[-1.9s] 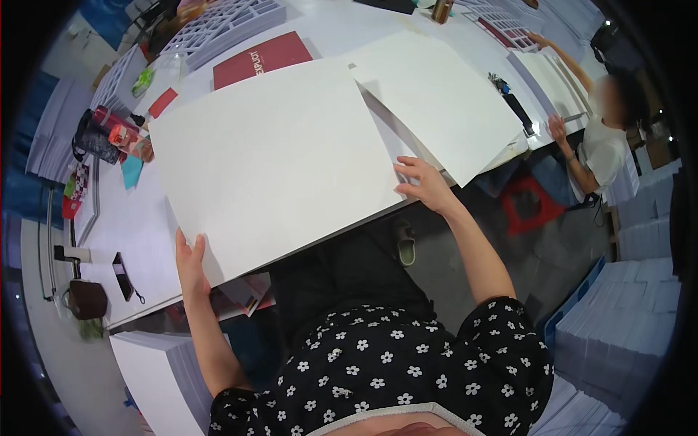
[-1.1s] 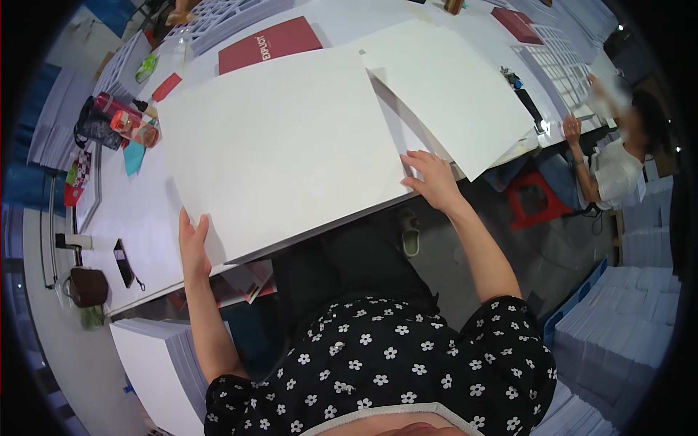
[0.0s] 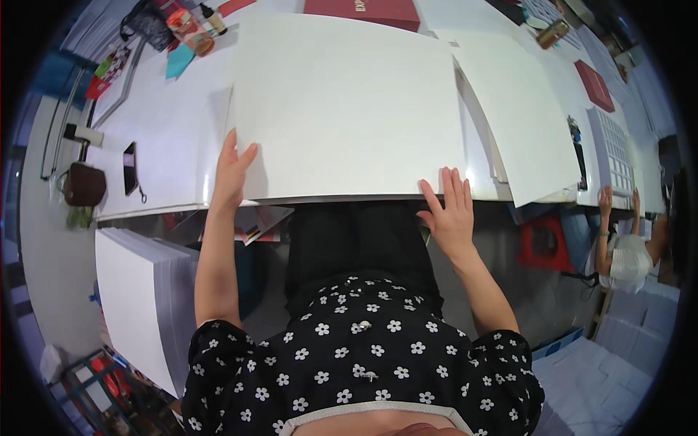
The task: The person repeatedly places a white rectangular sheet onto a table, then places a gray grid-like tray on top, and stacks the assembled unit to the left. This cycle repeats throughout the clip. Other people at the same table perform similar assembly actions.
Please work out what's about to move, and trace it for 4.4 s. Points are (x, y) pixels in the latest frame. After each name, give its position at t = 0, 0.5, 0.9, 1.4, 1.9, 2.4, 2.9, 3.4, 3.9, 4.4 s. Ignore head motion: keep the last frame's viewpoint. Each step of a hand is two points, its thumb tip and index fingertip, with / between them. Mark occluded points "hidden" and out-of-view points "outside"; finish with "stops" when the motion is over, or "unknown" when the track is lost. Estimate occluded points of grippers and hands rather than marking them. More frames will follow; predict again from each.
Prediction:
white rectangular sheet: (348, 105) (342, 106) (343, 112) (338, 118) (352, 117) (371, 119) (367, 117) (348, 118) (345, 126) (348, 112)
left hand: (256, 144)/(250, 124) (262, 144)/(255, 123) (264, 146)/(252, 122) (255, 143)/(255, 119) (251, 147)/(249, 129) (250, 147)/(245, 127) (248, 149)/(242, 130) (260, 150)/(253, 129) (270, 151)/(259, 129) (267, 149)/(260, 130)
right hand: (422, 214)/(422, 181) (380, 222)/(377, 184) (385, 215)/(379, 183) (384, 212)/(379, 183) (379, 220)/(375, 184) (434, 164)/(453, 142) (418, 87)/(433, 75) (395, 68)/(415, 54) unknown

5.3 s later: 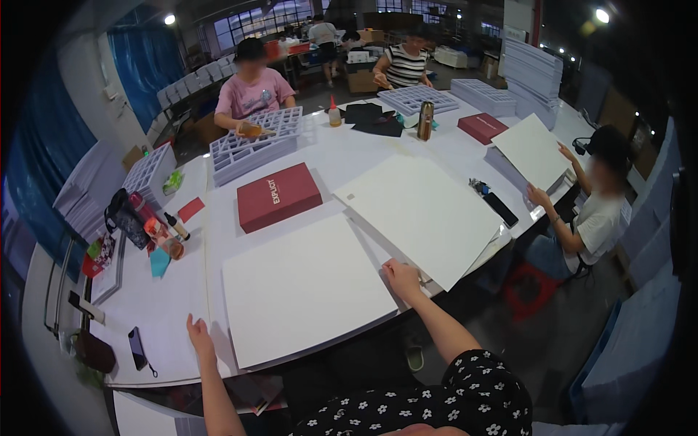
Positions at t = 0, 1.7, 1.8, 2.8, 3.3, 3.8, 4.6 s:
left hand: (201, 321)/(190, 313) (213, 330)/(203, 323) stops

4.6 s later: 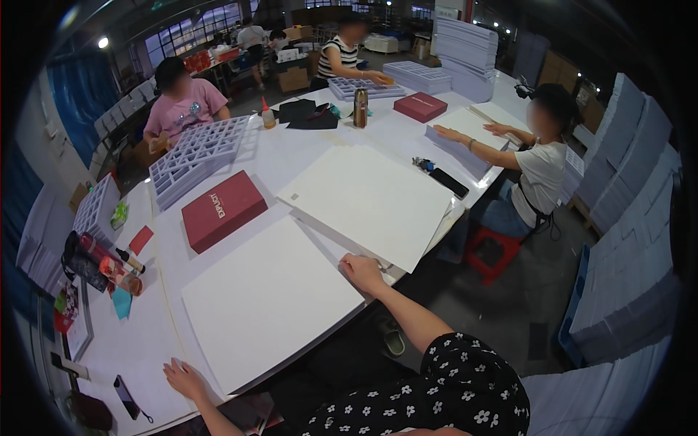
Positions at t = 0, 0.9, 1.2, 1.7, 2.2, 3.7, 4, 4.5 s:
gray grid tray: (201, 150) (201, 150) (201, 150) (201, 150) (201, 150) (212, 202) (217, 209) (248, 310)
right hand: (343, 264)/(345, 262) (343, 264)/(345, 262) (344, 264)/(346, 262) (344, 264)/(345, 262) (344, 264)/(345, 261) (234, 228)/(208, 209) (238, 240)/(202, 219) (297, 350)/(248, 330)

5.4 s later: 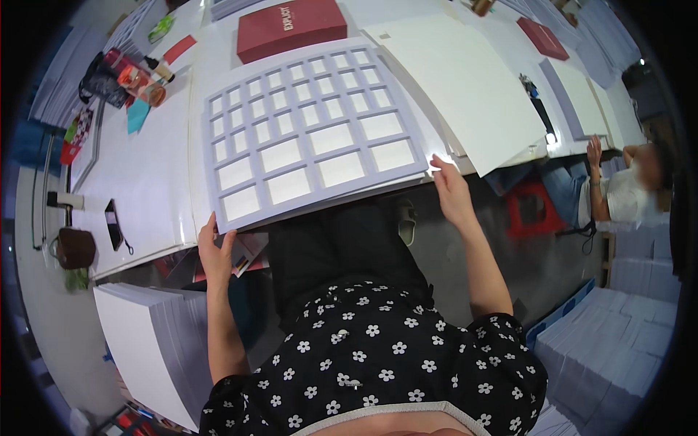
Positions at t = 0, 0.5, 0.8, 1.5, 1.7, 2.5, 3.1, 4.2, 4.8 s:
white rectangular sheet: (464, 87) (464, 87) (464, 87) (464, 87) (462, 76) (463, 76) (314, 48) (291, 119) (294, 121)
left hand: (232, 231)/(212, 213) (227, 228)/(213, 215) (223, 232)/(209, 220) (198, 233)/(182, 220) (192, 236)/(180, 223) (189, 221)/(193, 209) (159, 183)/(185, 160) (198, 180)/(190, 162) (201, 177)/(193, 160)
right hand: (435, 170)/(434, 155) (423, 192)/(426, 172) (415, 190)/(419, 171) (471, 166)/(482, 151) (485, 166)/(486, 161) (493, 156)/(492, 152) (424, 128)/(417, 117) (416, 160)/(416, 141) (414, 161)/(416, 142)

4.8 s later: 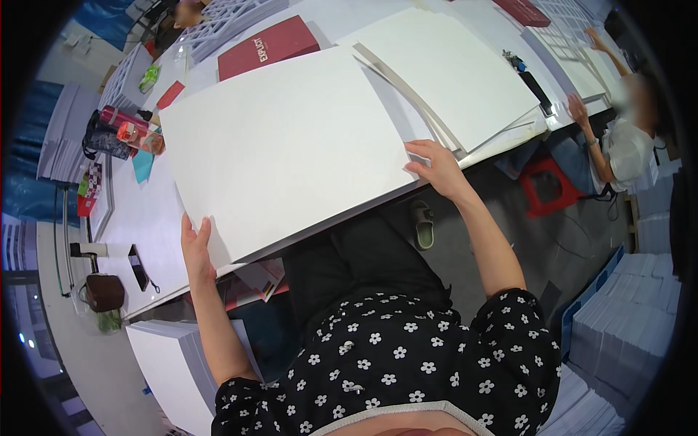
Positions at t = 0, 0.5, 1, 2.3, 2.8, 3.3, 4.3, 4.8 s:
left hand: (208, 218)/(199, 202) (212, 215)/(203, 200) (218, 217)/(209, 203) (231, 217)/(215, 199) (227, 220)/(216, 205) (223, 223)/(209, 209) (235, 221)/(226, 202) (241, 219)/(231, 198)
right hand: (407, 166)/(406, 147) (407, 174)/(410, 145) (384, 224)/(365, 196) (387, 211)/(368, 191) (381, 226)/(366, 194) (374, 152)/(380, 126) (326, 88)/(336, 70) (231, 146)/(226, 126)

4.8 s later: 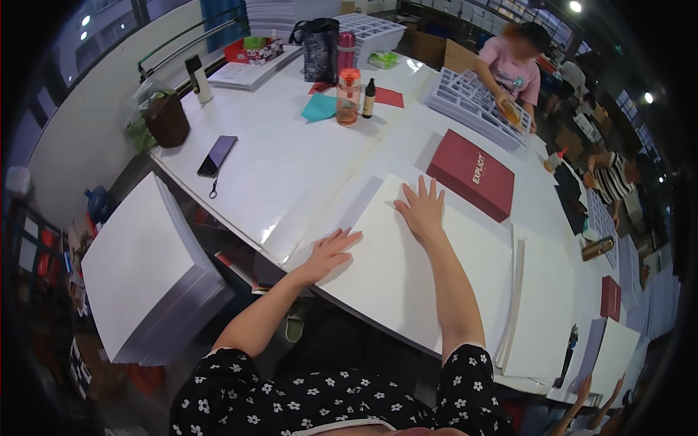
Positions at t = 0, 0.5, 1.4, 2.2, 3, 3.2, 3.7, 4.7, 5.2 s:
left hand: (349, 258)/(358, 235) (354, 257)/(354, 228) (346, 240)/(348, 220) (325, 224)/(319, 206) unknown
right hand: (397, 203)/(409, 185) (366, 261)/(369, 231) (491, 312)/(497, 298) (496, 309)/(498, 303) (498, 311)/(498, 303) (496, 312)/(498, 303) (497, 312)/(497, 303) (492, 315)/(496, 306) (488, 315)/(495, 306)

